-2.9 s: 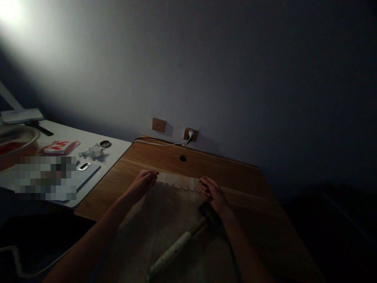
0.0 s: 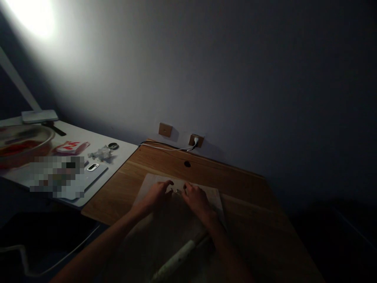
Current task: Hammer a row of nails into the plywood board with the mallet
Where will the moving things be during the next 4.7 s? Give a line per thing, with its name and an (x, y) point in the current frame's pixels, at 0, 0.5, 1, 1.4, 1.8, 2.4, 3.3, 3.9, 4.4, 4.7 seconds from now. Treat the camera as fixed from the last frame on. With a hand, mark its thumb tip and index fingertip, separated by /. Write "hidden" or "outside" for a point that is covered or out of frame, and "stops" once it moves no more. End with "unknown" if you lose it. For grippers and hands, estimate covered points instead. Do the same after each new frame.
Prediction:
bunch of small metal nails: (177, 191) (178, 190) (175, 186) (172, 195) (173, 198) (175, 202) (172, 208) (169, 213) (170, 231) (170, 231)
left hand: (171, 192)/(173, 188) (170, 191)/(170, 192) (175, 184)/(171, 190) (170, 191)/(170, 189) unknown
right hand: (183, 193)/(183, 192) (182, 186)/(185, 191) (179, 192)/(176, 192) (176, 185)/(174, 190) (169, 194)/(160, 191) (185, 200)/(180, 192) (196, 221)/(191, 215) (192, 242)/(188, 235) (235, 247)/(235, 237) (228, 249)/(229, 237)

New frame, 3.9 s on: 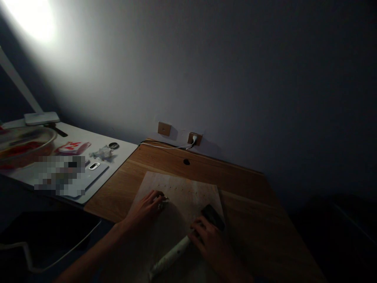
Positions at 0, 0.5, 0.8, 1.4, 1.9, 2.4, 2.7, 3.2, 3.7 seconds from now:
plywood board: (173, 224) (173, 224) (174, 225) (151, 206) (140, 201) (161, 210) (179, 226) (182, 229) (182, 230)
left hand: (163, 207)/(168, 202) (127, 226)/(132, 217) (128, 225)/(134, 217) (112, 204)/(111, 193) (106, 199)/(104, 191) (125, 213)/(125, 204) (134, 234)/(143, 220) (148, 217)/(155, 212) (163, 214)/(166, 213)
right hand: (191, 235)/(187, 229) (233, 239)/(233, 231) (226, 241)/(227, 230) (189, 228)/(190, 215) (180, 226)/(179, 214) (204, 229)/(204, 221) (233, 242)/(233, 236) (238, 241)/(239, 236) (198, 241)/(196, 229)

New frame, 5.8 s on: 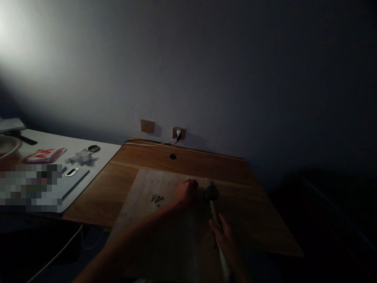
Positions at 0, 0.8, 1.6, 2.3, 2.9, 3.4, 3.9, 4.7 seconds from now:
rubber mallet with black head and pale handle: (217, 222) (217, 223) (216, 222) (216, 220) (211, 214) (208, 211) (207, 211) (211, 217)
left hand: (194, 189)/(197, 187) (195, 189)/(198, 188) (195, 189)/(199, 188) (194, 189)/(198, 184) (196, 188)/(199, 184) (197, 191)/(199, 184) (196, 190)/(198, 183) (155, 204)/(163, 203)
right hand: (209, 217)/(213, 213) (209, 221)/(211, 216) (208, 220)/(210, 216) (209, 216)/(212, 213) (204, 208)/(206, 213) (201, 203)/(202, 205) (200, 204)/(201, 205) (205, 212)/(205, 212)

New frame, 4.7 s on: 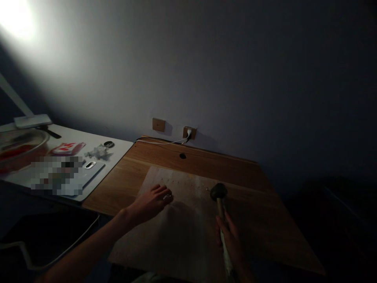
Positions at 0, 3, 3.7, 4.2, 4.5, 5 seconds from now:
rubber mallet with black head and pale handle: (222, 219) (211, 210) (217, 225) stops
left hand: (166, 201)/(173, 201) (197, 187)/(201, 177) (166, 194)/(173, 187) (166, 197)/(167, 196) stops
right hand: (216, 213)/(215, 214) (204, 205)/(205, 200) (213, 225)/(213, 218) stops

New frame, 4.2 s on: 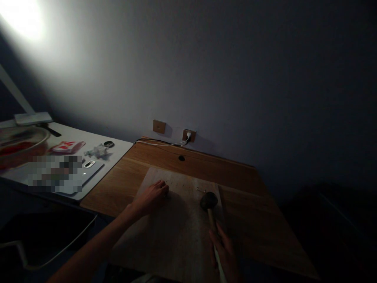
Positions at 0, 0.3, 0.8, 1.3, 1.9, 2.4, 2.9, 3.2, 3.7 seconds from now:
rubber mallet with black head and pale handle: (214, 229) (214, 229) (213, 229) (213, 230) (213, 229) (214, 229) (213, 231) (214, 224) (205, 210)
left hand: (164, 198)/(165, 197) (164, 198)/(166, 198) (165, 199)/(166, 199) (178, 200)/(180, 201) (183, 194)/(186, 191) (186, 188)/(191, 186) (188, 188)/(191, 188) (187, 188)/(192, 187) (186, 189)/(192, 180)
right hand: (210, 228)/(210, 221) (210, 228)/(209, 221) (209, 229)/(210, 221) (209, 229)/(210, 221) (210, 228)/(211, 221) (210, 229)/(210, 220) (211, 229)/(211, 221) (209, 220)/(207, 216) (198, 203)/(197, 200)

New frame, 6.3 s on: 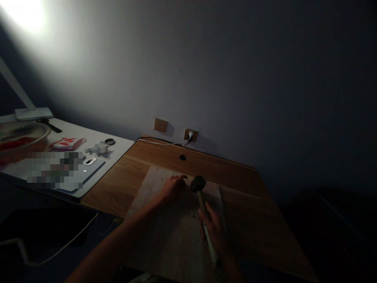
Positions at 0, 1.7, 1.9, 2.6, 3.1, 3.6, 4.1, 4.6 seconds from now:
rubber mallet with black head and pale handle: (204, 212) hidden (216, 230) (207, 225) (201, 218) (191, 206) stops
left hand: (181, 186)/(187, 179) (189, 198)/(192, 198) (175, 182)/(180, 181) (174, 184)/(178, 183) (174, 184)/(179, 184) (175, 185)/(180, 179) stops

